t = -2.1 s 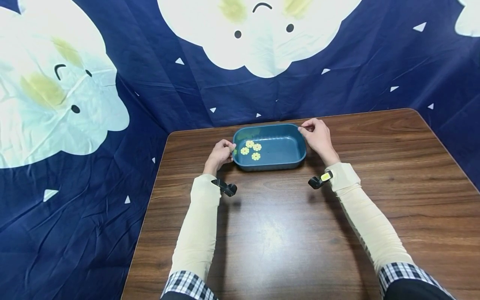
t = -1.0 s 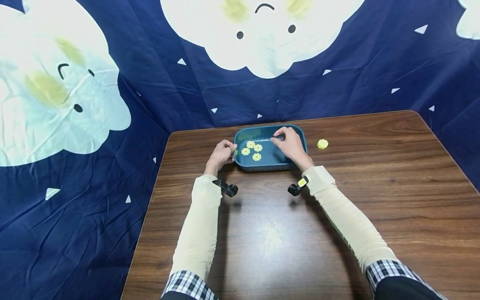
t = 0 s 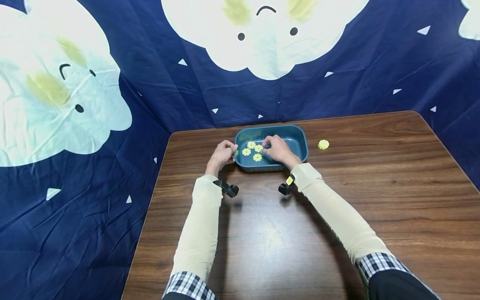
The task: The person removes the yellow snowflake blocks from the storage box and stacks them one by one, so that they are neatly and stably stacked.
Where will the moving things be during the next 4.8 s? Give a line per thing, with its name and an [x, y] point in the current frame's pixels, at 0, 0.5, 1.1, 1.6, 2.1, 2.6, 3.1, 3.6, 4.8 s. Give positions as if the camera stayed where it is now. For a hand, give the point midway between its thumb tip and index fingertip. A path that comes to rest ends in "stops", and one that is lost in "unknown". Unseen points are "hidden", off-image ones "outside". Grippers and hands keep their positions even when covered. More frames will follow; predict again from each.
yellow snowflake block: [257, 157] [257, 157] [258, 157] [259, 155] [260, 151] [267, 146] [275, 140] [286, 134] [310, 131]
right hand: [256, 149] [252, 155] [252, 157] [254, 153] [256, 148] [262, 143] [272, 138] [284, 131] [309, 128]

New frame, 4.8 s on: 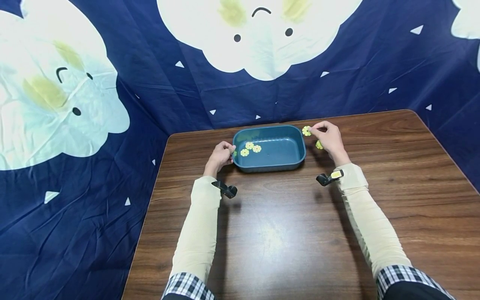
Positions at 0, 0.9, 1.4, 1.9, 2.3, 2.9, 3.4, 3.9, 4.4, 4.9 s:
yellow snowflake block: [307, 131] [321, 138] [321, 141] stops
right hand: [306, 128] [321, 135] [321, 139] [322, 140] [323, 140] [317, 144] [317, 143] [318, 137] [307, 129] [290, 128]

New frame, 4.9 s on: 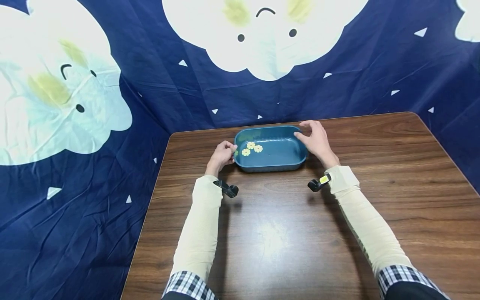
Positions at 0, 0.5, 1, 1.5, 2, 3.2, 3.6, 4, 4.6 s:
yellow snowflake block: [258, 148] [258, 148] [258, 148] [258, 148] [258, 148] [258, 151] [257, 150] [260, 145] [267, 140]
right hand: [292, 129] [276, 132] [264, 137] [260, 141] [254, 145] [255, 150] [253, 147] [256, 143] [264, 137]

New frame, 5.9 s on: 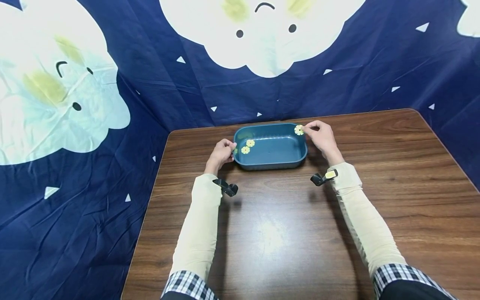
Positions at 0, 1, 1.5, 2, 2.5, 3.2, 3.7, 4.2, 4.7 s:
yellow snowflake block: [299, 130] [321, 132] [324, 138] stops
right hand: [298, 127] [321, 131] [323, 137] [324, 138] [324, 139] [326, 131] [314, 124] [296, 123] [278, 127]

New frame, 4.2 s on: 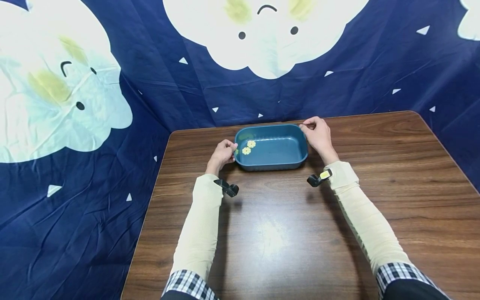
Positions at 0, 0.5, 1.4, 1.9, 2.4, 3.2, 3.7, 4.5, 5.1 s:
yellow snowflake block: [246, 151] [246, 151] [246, 151] [246, 151] [246, 151] [247, 153] [247, 154] [252, 146] [264, 137]
right hand: [297, 124] [279, 128] [256, 142] [250, 145] [243, 150] [243, 153] [246, 153] [250, 145] [262, 136]

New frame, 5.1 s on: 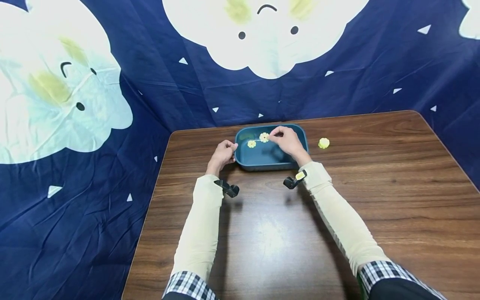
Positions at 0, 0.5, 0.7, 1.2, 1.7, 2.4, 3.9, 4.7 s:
yellow snowflake block: [264, 137] [279, 130] [286, 128] [301, 128] [316, 130] [325, 138] [324, 142] [324, 142]
right hand: [263, 136] [278, 129] [285, 128] [301, 128] [316, 130] [325, 139] [326, 135] [301, 123]

